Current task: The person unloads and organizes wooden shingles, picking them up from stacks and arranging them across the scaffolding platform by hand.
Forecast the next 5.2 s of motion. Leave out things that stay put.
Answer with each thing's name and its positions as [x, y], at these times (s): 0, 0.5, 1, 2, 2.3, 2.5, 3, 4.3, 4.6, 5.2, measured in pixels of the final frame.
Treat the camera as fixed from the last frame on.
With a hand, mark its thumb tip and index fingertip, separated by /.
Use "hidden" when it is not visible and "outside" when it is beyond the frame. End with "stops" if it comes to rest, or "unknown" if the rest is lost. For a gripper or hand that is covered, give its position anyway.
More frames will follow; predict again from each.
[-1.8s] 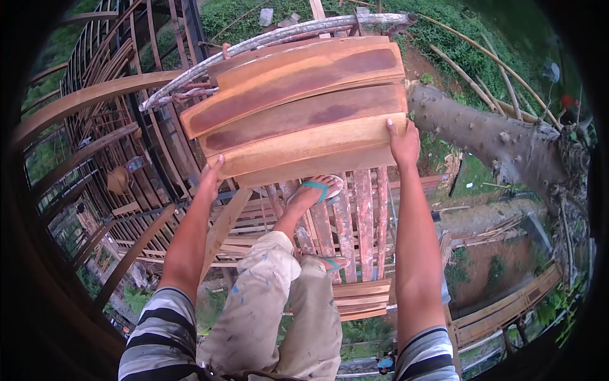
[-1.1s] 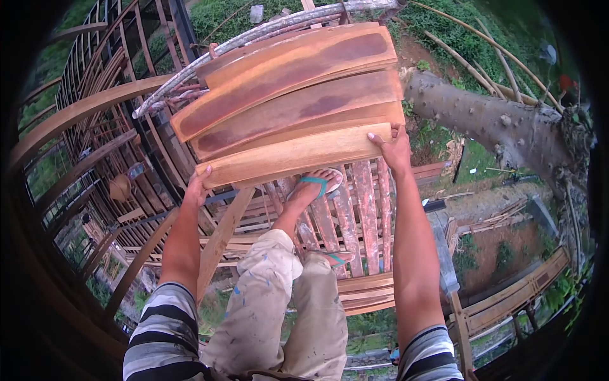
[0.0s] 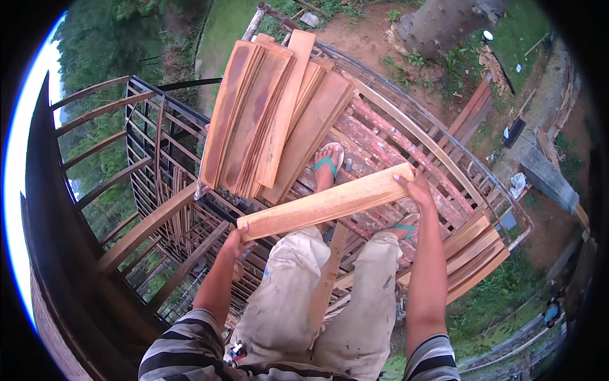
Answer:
bundle of golden tan shingles: [326, 202] [413, 228] [441, 237] [445, 228] stops
pale shingle bundle with a dark streak: [284, 107] [284, 107] [284, 107] [284, 107] [284, 107] [284, 107] [279, 114] [217, 125] [224, 136] [256, 153]
left hand: [246, 223]/[248, 224] [372, 172]/[383, 153] [464, 206]/[474, 207] [429, 197]/[432, 179] [308, 169]/[303, 165] [272, 189]/[278, 193] [271, 187]/[282, 182] [207, 176]/[210, 180] [210, 188]/[212, 189] [218, 176]/[215, 176]
right hand: [396, 177]/[407, 171] [414, 284]/[425, 279] [388, 276]/[392, 280] [399, 270]/[396, 273] [412, 229]/[415, 227] [381, 152]/[388, 143] [301, 34]/[309, 25] [248, 53]/[252, 42] [259, 67]/[266, 57] [334, 114]/[337, 106]

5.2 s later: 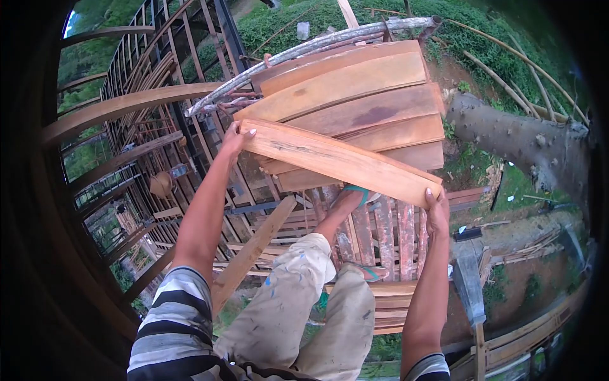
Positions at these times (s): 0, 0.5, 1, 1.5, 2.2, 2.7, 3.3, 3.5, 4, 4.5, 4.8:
pale shingle bundle with a dark streak: [338, 160] [378, 237] [393, 307] [383, 319] [381, 317] [384, 323] [381, 330] [383, 335] [381, 329] [382, 334] [387, 332]
left hand: [255, 131]/[246, 124] [298, 161]/[296, 148] [439, 285]/[447, 276] [418, 318]/[425, 313] [415, 316]/[425, 312] [418, 319]/[427, 314] [414, 328]/[424, 325] [416, 332]/[425, 329] [418, 323]/[425, 318] [411, 332]/[417, 332] [400, 324]/[399, 331]
right hand: [425, 189]/[428, 179] [414, 275]/[422, 267] [344, 321]/[344, 317] [332, 319]/[331, 315] [334, 318]/[331, 315] [342, 328]/[340, 325] [340, 333]/[337, 331] [342, 340]/[340, 337] [345, 341]/[343, 338] [349, 338]/[346, 338] [361, 329]/[366, 335]

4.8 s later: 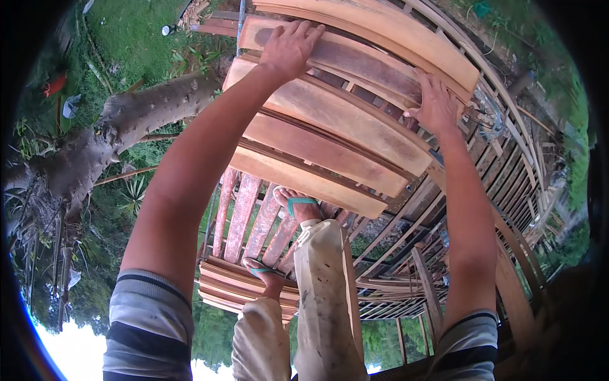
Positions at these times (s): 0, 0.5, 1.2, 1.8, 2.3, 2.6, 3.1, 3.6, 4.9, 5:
bundle of plain brown shingles: hidden hidden [232, 289] [242, 286] [240, 290] [234, 294] [235, 274] [286, 182] [279, 180] [279, 180]
left hand: [307, 51]/[322, 25] [299, 199]/[290, 170] [249, 291]/[256, 284] [306, 296]/[309, 289] [302, 302]/[306, 293] [296, 309]/[301, 299] [211, 279]/[215, 274] [214, 155]/[204, 150] [299, 295]/[302, 293] [313, 293]/[317, 288]
right hand: [413, 106]/[423, 69] [395, 115]/[404, 76] [299, 259]/[301, 242] [207, 273]/[199, 266] [206, 278]/[201, 271] [198, 284]/[194, 276] [314, 229]/[317, 206] [383, 216]/[386, 211] [216, 266]/[205, 258] [211, 270]/[201, 259]

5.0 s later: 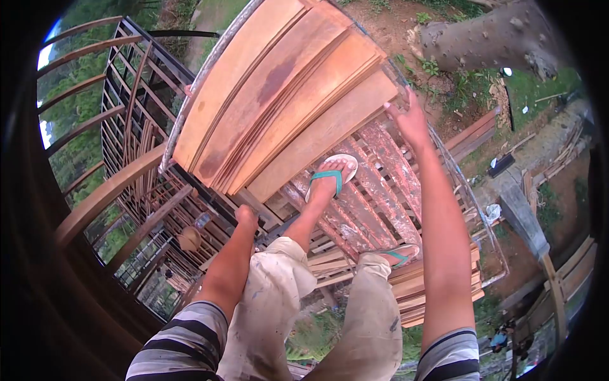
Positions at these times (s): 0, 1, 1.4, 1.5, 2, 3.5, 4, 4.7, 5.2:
bundle of pale pinkish shingles: [322, 133] [414, 223] [422, 258] [420, 263] [422, 275] [404, 261] stops
bundle of orange shingles: [303, 110] [303, 110] [303, 110] [303, 110] [303, 110] [303, 110] [294, 124] [309, 142] [324, 156]
left hand: [245, 203]/[248, 203] [324, 180]/[328, 150] [434, 188]/[452, 180] [446, 208]/[459, 208] [452, 233]/[462, 234] [224, 193]/[228, 194] [221, 192]/[229, 187] [236, 186]/[237, 188] [240, 190]/[250, 192]
right hand: [389, 107]/[407, 90] [454, 280]/[468, 268] [361, 310]/[370, 313] [345, 300]/[350, 304] [346, 278]/[350, 283] [377, 80]/[394, 64] [367, 74]/[386, 61] [377, 99]/[390, 80] [409, 120]/[413, 103]

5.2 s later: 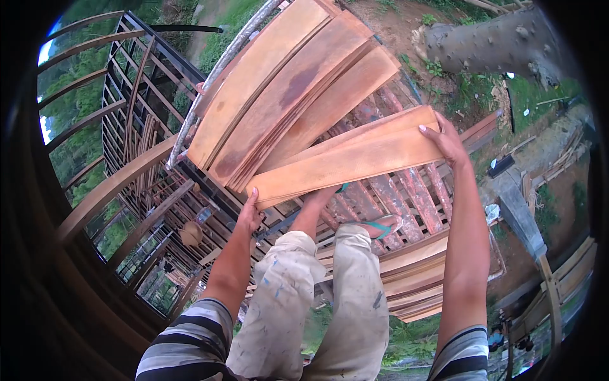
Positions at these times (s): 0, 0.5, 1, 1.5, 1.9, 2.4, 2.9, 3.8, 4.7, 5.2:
bundle of orange shingles: [343, 160] [386, 194] [414, 248] [408, 237] [411, 250] [408, 238] [421, 233] [406, 237] stops
bundle of purple-stained shingles: [287, 98] [287, 98] [287, 98] [287, 98] [287, 98] [287, 98] [287, 98] [287, 98] [288, 128] [314, 149]
left hand: [254, 188]/[262, 190] [282, 187]/[283, 188] [428, 182]/[410, 156] [451, 217]/[454, 195] [429, 226]/[440, 240] [434, 221]/[429, 238] [422, 227]/[436, 237] [210, 178]/[226, 184] [213, 177]/[225, 180] [217, 175]/[224, 174]
right hand: [420, 129]/[424, 112] [467, 192]/[470, 177] [392, 302]/[393, 295] [346, 264]/[341, 258] [351, 262]/[364, 275] [359, 250]/[384, 259] [367, 254]/[388, 262] [358, 49]/[382, 28] [359, 64]/[376, 53] [415, 139]/[423, 121]

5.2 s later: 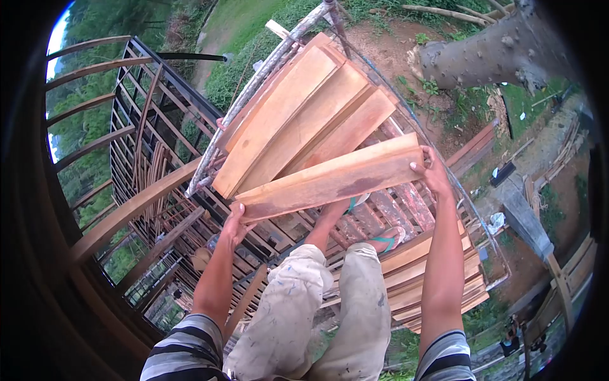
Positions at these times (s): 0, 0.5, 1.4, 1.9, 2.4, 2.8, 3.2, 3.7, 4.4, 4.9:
bundle of purple-stained shingles: [328, 181] [404, 240] [429, 263] [432, 302] [434, 293] [437, 301] [428, 286] [432, 269] hidden hidden
shingle bundle with an orange spot: [343, 138] [343, 138] [343, 138] [343, 138] [343, 138] [343, 138] [343, 138] [343, 138] [343, 138] [324, 165]
left hand: [243, 204]/[247, 203] [350, 188]/[354, 170] [456, 213]/[465, 215] [474, 274]/[479, 266] [472, 268]/[480, 262] [475, 280]/[480, 273] [468, 257]/[478, 249] [380, 225]/[388, 208] [255, 214]/[258, 217] [261, 205]/[268, 205]
right hand: [411, 166]/[417, 149] [414, 296]/[426, 285] [374, 287]/[379, 292] [379, 317]/[377, 313] [390, 308]/[384, 308] [386, 318]/[381, 316] [375, 306]/[370, 303] [354, 286]/[347, 274] [408, 171]/[413, 157] [381, 116]/[392, 98]

